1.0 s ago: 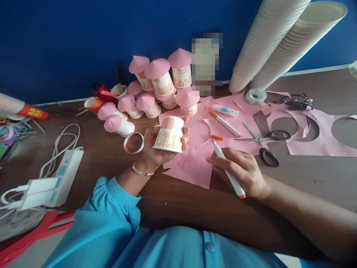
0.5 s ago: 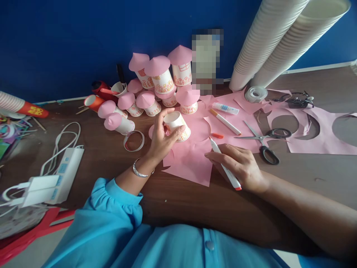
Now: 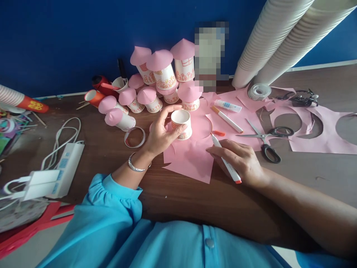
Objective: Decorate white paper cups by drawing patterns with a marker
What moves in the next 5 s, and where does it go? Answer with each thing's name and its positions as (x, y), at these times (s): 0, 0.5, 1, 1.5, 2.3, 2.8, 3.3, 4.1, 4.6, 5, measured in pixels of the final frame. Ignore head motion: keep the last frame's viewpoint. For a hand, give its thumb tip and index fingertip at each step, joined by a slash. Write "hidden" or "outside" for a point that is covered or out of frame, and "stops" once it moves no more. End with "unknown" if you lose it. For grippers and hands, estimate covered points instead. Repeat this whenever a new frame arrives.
white marker with red end: (226, 159) (225, 155) (225, 138) (225, 141) (234, 176) (236, 169) (215, 146) (235, 117) stops
small red marker cap: (219, 133) (219, 133) hidden hidden (199, 149) (203, 156) (194, 145) (221, 108) stops
left hand: (187, 126)/(181, 107) (181, 120)/(169, 102) (187, 142)/(188, 139) (204, 156)/(203, 147) (197, 147)/(195, 148) (201, 158)/(200, 155) (194, 148)/(192, 146) (184, 133)/(171, 113) (186, 140)/(174, 118) (161, 136)/(157, 122)
right hand: (217, 154)/(209, 151) (216, 151)/(209, 147) (223, 139)/(217, 132) (223, 141)/(216, 138) (220, 172)/(219, 170) (217, 166)/(215, 164) (224, 145)/(222, 147) (244, 118)/(238, 116) (238, 123)/(237, 115) (242, 121)/(240, 118)

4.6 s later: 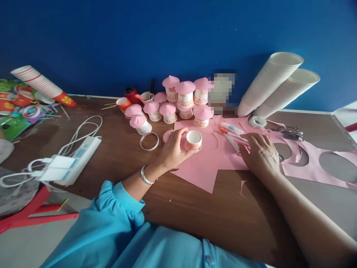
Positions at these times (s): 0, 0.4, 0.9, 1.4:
white and blue glue tube: (231, 128) (231, 128) (231, 128) (232, 115)
left hand: (196, 149)/(189, 130) (176, 142)/(174, 130) (199, 149)/(194, 126) (196, 146)/(190, 119)
right hand: (240, 143)/(239, 137) (243, 142)/(242, 140) (269, 131)/(263, 128) (237, 123)/(235, 120)

